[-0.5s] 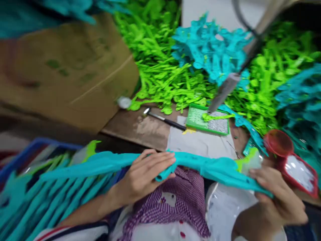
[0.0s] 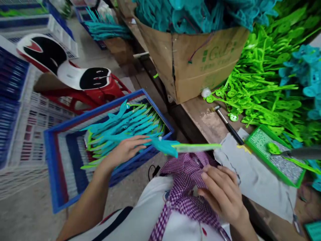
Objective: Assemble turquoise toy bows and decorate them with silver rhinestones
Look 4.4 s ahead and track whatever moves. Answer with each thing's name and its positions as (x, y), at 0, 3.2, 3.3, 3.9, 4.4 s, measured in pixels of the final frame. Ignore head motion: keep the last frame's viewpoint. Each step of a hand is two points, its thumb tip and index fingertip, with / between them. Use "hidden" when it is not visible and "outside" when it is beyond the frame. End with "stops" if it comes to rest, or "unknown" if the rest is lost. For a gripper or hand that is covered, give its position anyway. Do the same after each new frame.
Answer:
assembled turquoise toy bow with green limbs: (153, 143) hidden (158, 128) hidden hidden
turquoise bow half-shell with wires: hidden hidden (278, 53) (262, 130) (269, 134)
right hand: (200, 187)/(198, 176) (232, 164)/(221, 161) (264, 163)/(252, 146) (253, 165)/(254, 158) (263, 168)/(263, 162)

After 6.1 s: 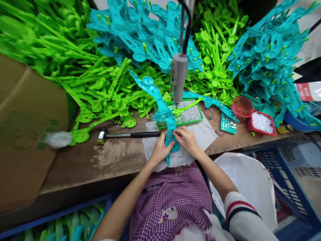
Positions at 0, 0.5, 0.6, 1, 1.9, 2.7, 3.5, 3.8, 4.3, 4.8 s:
turquoise bow half-shell with wires: (166, 114) (163, 114) (165, 114) (163, 113) (163, 114) (164, 114) (159, 116) (162, 141) (161, 144) (164, 142)
left hand: (174, 141)/(170, 132) (174, 141)/(170, 132) (174, 141)/(170, 132) (174, 141)/(170, 131) (174, 141)/(169, 131) (173, 141)/(170, 132) (172, 147)/(166, 132) (171, 171)/(173, 163) (178, 162)/(179, 163) (176, 155)/(174, 148)
right hand: (172, 134)/(169, 132) (173, 132)/(170, 130) (173, 132)/(170, 131) (176, 132)/(171, 126) (235, 125)/(233, 125) (172, 134)/(170, 132) (174, 125)/(174, 117) (179, 139)/(173, 134) (170, 154)/(165, 152) (177, 147)/(175, 145)

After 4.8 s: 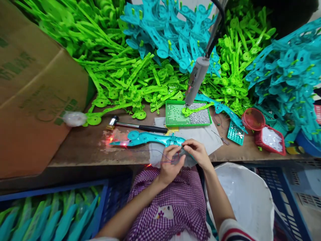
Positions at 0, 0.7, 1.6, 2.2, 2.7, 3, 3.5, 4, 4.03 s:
left hand: (181, 156)/(180, 148) (147, 153)/(155, 147) (168, 151)/(175, 152) (146, 147)/(153, 147) (179, 174)/(184, 164) (169, 164)/(171, 153) (169, 165)/(170, 162) (162, 160)/(162, 160) (162, 161)/(161, 161)
right hand: (184, 148)/(182, 145) (202, 143)/(199, 144) (172, 143)/(170, 143) (205, 157)/(205, 147) (181, 156)/(180, 155) (180, 150)/(176, 140) (170, 167)/(175, 170) (172, 173)/(171, 174) (174, 173)/(171, 172)

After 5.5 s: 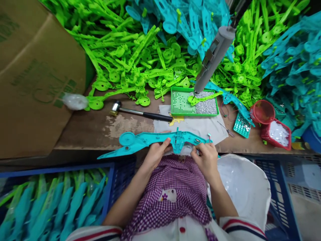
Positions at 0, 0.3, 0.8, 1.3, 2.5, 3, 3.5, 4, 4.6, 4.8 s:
turquoise bow half-shell with wires: (177, 140) (177, 141) (178, 140) (177, 138) (174, 137) (174, 138) (175, 137) (173, 130) (180, 132) (180, 132)
left hand: (171, 138)/(172, 132) (172, 139)/(171, 132) (175, 143)/(176, 135) (175, 146)/(175, 148) (162, 133)/(161, 135) (164, 134)/(163, 134) unknown
right hand: (194, 146)/(194, 151) (187, 145)/(187, 149) (188, 144)/(188, 148) (180, 137)/(181, 140) (183, 144)/(177, 141) (182, 144)/(178, 141) (185, 140)/(179, 133) (174, 132)/(169, 129) (186, 135)/(180, 128) (186, 136)/(180, 128)

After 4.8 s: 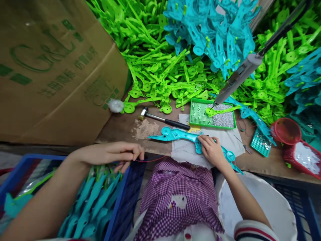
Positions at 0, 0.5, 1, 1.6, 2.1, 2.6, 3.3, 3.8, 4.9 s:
turquoise bow half-shell with wires: (198, 142) (200, 145) (200, 144) (199, 144) (201, 144) (199, 143) (199, 144) (203, 144) (201, 152)
green plastic bow limb with round end: (166, 108) (166, 108) (167, 108) (160, 100) (163, 103) (150, 114) (146, 84) (154, 143) (159, 143)
left hand: (135, 139)/(134, 142) (143, 135)/(146, 133) (166, 116)/(167, 108) (153, 100)/(160, 103) (159, 106)/(156, 107) (139, 113)/(143, 115) (137, 81)/(140, 87) (164, 154)/(160, 151) (165, 154)/(162, 152)
right hand: (202, 146)/(197, 138) (205, 147)/(199, 140) (205, 147)/(199, 139) (205, 147)/(200, 140) (176, 126)/(174, 122) (163, 123)/(164, 123) (167, 128)/(169, 131) (180, 133)/(179, 134) (177, 142)/(177, 143)

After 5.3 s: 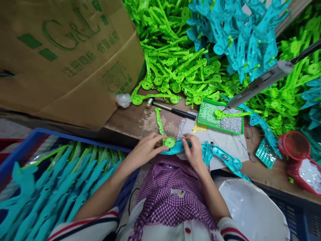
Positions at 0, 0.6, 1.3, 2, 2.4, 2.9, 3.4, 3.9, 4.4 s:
turquoise bow half-shell with wires: (206, 151) (191, 148) stops
green plastic bow limb with round end: (165, 137) (161, 132) (159, 133) (163, 134) (163, 134) (165, 135) (159, 123) (164, 136) (164, 136)
left hand: (169, 146)/(169, 139) (170, 144)/(175, 144) (156, 127)/(157, 127) (155, 118)/(161, 115) (158, 117)/(161, 116) stops
right hand: (182, 141)/(181, 141) (166, 128)/(162, 134) (157, 128)/(157, 129) (160, 118)/(162, 120) (160, 118)/(162, 119) (161, 119)/(164, 120) (158, 127)/(158, 127) (166, 126)/(168, 127) (162, 132)/(165, 133)

